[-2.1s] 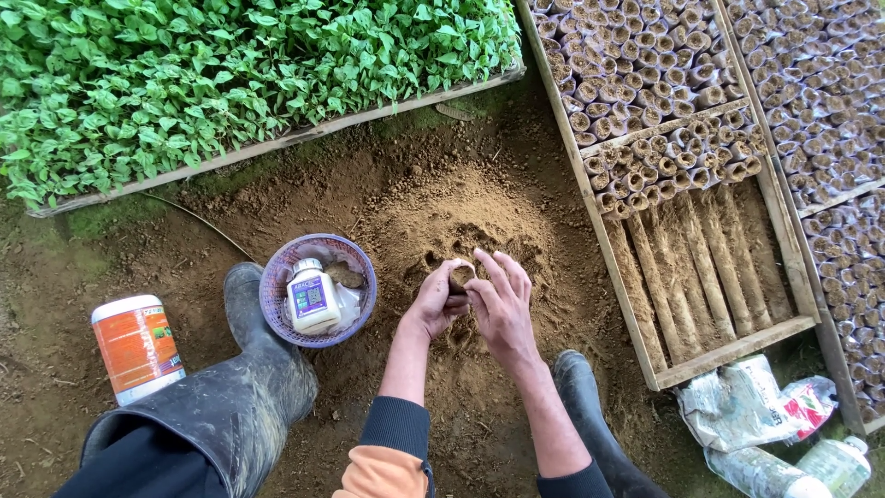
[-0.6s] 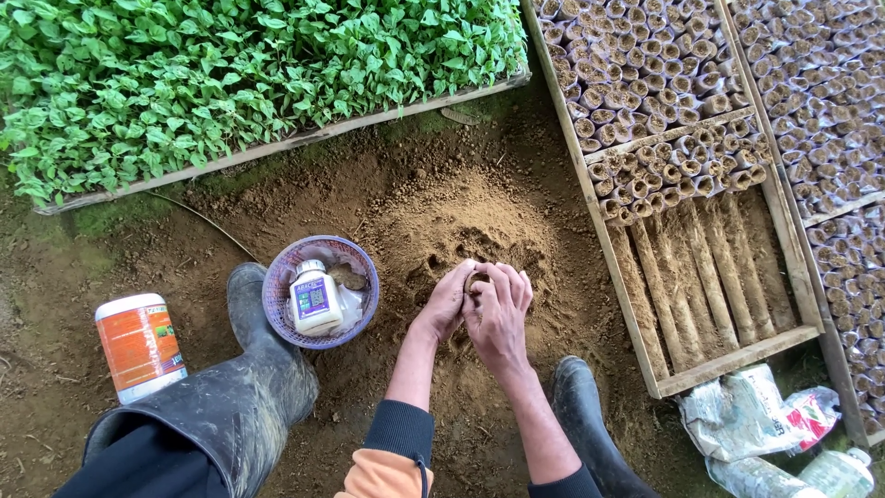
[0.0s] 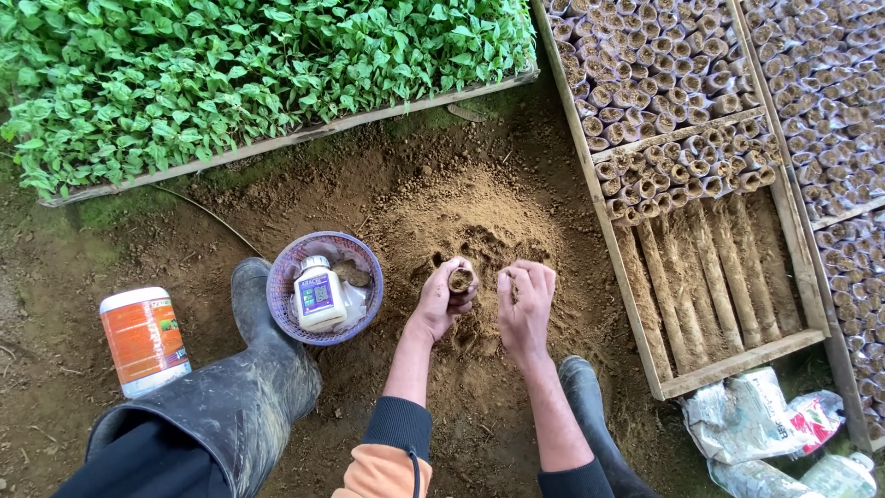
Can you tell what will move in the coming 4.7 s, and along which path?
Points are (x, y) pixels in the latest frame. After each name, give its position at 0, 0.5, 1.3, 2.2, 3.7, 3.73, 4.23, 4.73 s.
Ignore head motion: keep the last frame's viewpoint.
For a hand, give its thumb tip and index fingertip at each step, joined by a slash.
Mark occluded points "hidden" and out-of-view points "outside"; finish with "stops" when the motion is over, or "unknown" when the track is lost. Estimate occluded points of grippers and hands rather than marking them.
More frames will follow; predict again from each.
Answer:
small plastic seedling bag: (460, 279) (446, 281) (454, 282) (460, 276) (468, 277) (470, 276) (460, 284) (547, 276)
left hand: (456, 260)/(465, 273) (442, 262)/(451, 273) (451, 262)/(459, 270) (456, 256)/(472, 268) (467, 256)/(476, 270) (465, 257)/(473, 271) (440, 253)/(475, 273) (503, 324)/(496, 289)
right hand: (504, 273)/(500, 278) (492, 285)/(492, 306) (483, 295)/(460, 264) (482, 297)/(456, 273) (494, 299)/(473, 262) (493, 298)/(475, 261) (456, 305)/(460, 266) (539, 291)/(537, 281)

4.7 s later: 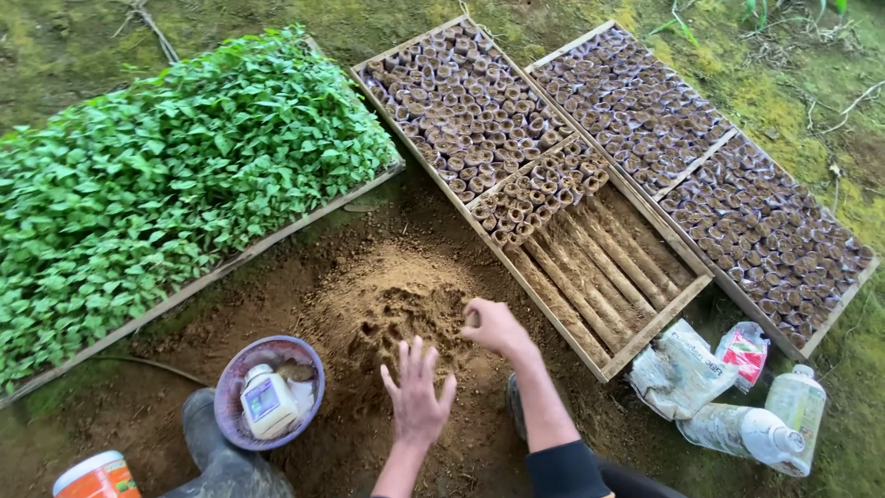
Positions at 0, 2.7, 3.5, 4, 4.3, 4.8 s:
left hand: (453, 376)/(434, 347) (474, 432)/(459, 407) (401, 358)/(406, 354) (266, 431)/(263, 419) (260, 432)/(254, 419) (262, 437)/(241, 413)
right hand: (469, 335)/(466, 328) (523, 284)/(536, 270) (452, 381)/(477, 350) (337, 396)/(329, 391) (287, 448)/(276, 441) (294, 441)/(284, 439)

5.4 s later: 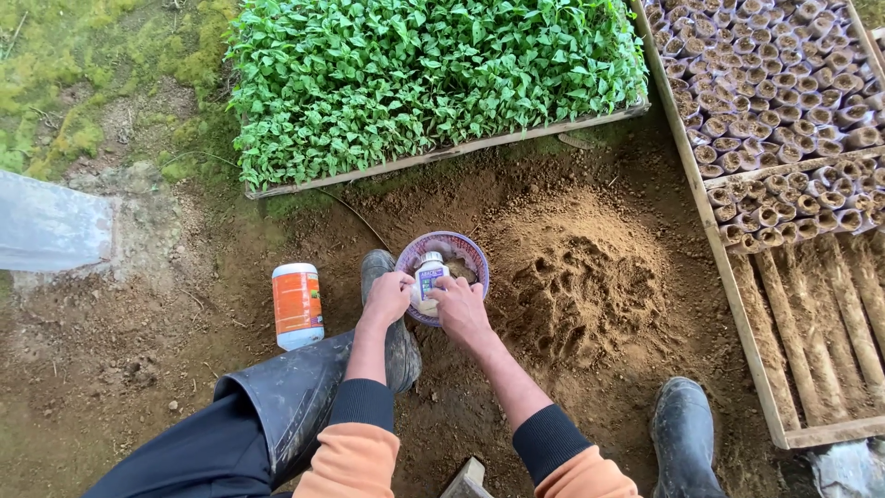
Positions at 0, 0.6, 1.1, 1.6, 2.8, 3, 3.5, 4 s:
small plastic seedling bag: hidden (416, 288) (448, 280) (451, 287) (510, 290) (520, 286) (596, 269) (621, 273)
left hand: (405, 288)/(414, 283) (402, 289)/(417, 279) (420, 299)/(421, 264) (434, 296)/(443, 293) (489, 312)/(464, 312) (488, 302)/(456, 303) (581, 278)/(587, 272) (612, 264)/(610, 251)
right hand: (441, 304)/(430, 299) (421, 292)/(425, 294) (450, 290)/(456, 290) (464, 301)/(461, 308) (513, 289)/(513, 296) (522, 287)/(522, 295) (593, 265)/(585, 266) (605, 287)/(629, 267)

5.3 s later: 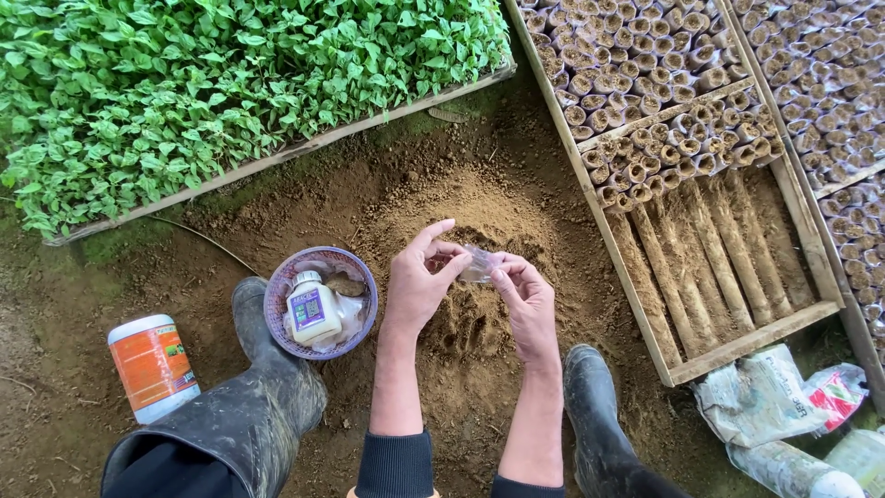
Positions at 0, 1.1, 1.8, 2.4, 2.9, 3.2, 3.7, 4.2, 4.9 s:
small plastic seedling bag: (480, 264) (477, 266) (449, 274) (452, 313) (453, 311) (453, 309) (454, 307) stops
left hand: (465, 260)/(451, 222) (473, 262)/(459, 224) (432, 254)/(425, 219) (462, 360)/(455, 338) (463, 344)/(458, 326) (459, 346)/(455, 325) (459, 339)/(455, 323) stops
right hand: (492, 270)/(493, 273) (495, 269)/(492, 273) (476, 290)/(506, 258) (486, 300)/(486, 279) (480, 338)/(489, 267) (477, 312)/(475, 281) (486, 340)/(496, 273) (465, 318)/(462, 287) (467, 313)/(464, 277)

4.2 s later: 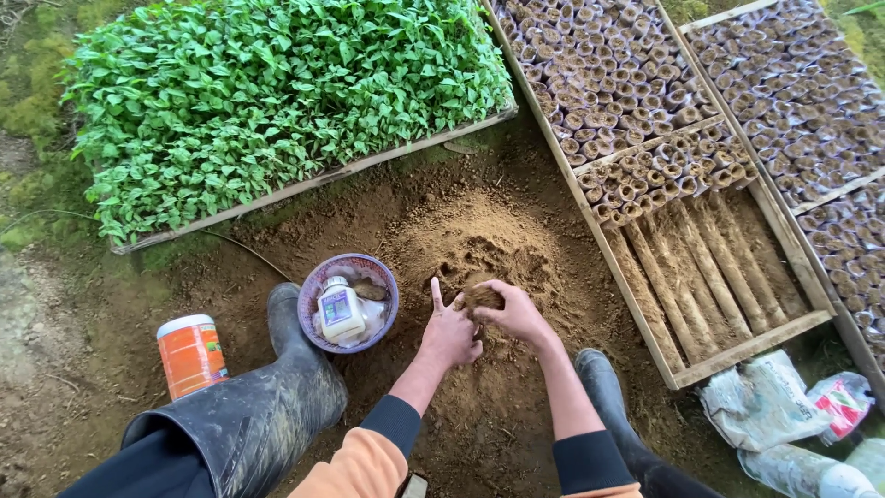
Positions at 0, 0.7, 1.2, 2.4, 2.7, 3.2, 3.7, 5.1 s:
left hand: (471, 342)/(469, 327) (472, 341)/(466, 325) (475, 338)/(468, 324) (470, 333)/(468, 320) (470, 333)/(469, 316) (472, 333)/(469, 320) (465, 328)/(464, 317) (481, 323)/(478, 323)
right hand: (478, 321)/(474, 293) (480, 323)/(475, 289) (497, 337)/(504, 292) (495, 308)/(483, 296) (493, 317)/(476, 295) (483, 331)/(484, 287) (484, 310)/(471, 303) (481, 310)/(475, 312)

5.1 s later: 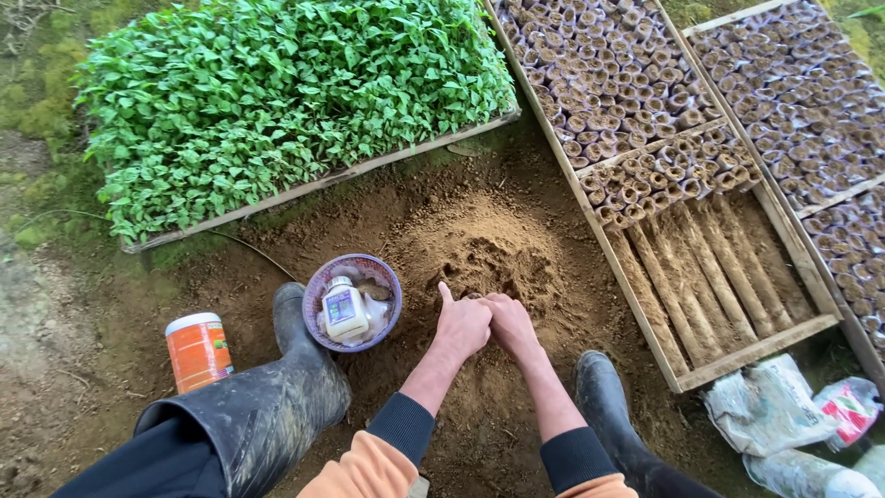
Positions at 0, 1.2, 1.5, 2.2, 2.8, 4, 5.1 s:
small plastic seedling bag: hidden (464, 298) (467, 297) (489, 289) (489, 292) (472, 290) (498, 294)
left hand: (482, 325)/(480, 324) (455, 277)/(471, 290) (459, 278)/(475, 289) (481, 275)/(494, 285) (482, 274)/(498, 281) (467, 271)/(481, 279) (500, 279)/(509, 289)
right hand: (483, 311)/(477, 314) (485, 327)/(496, 286) (495, 315)/(489, 305) (492, 291)/(500, 267) (476, 318)/(479, 287) (494, 329)/(488, 315) (490, 312)/(496, 285)

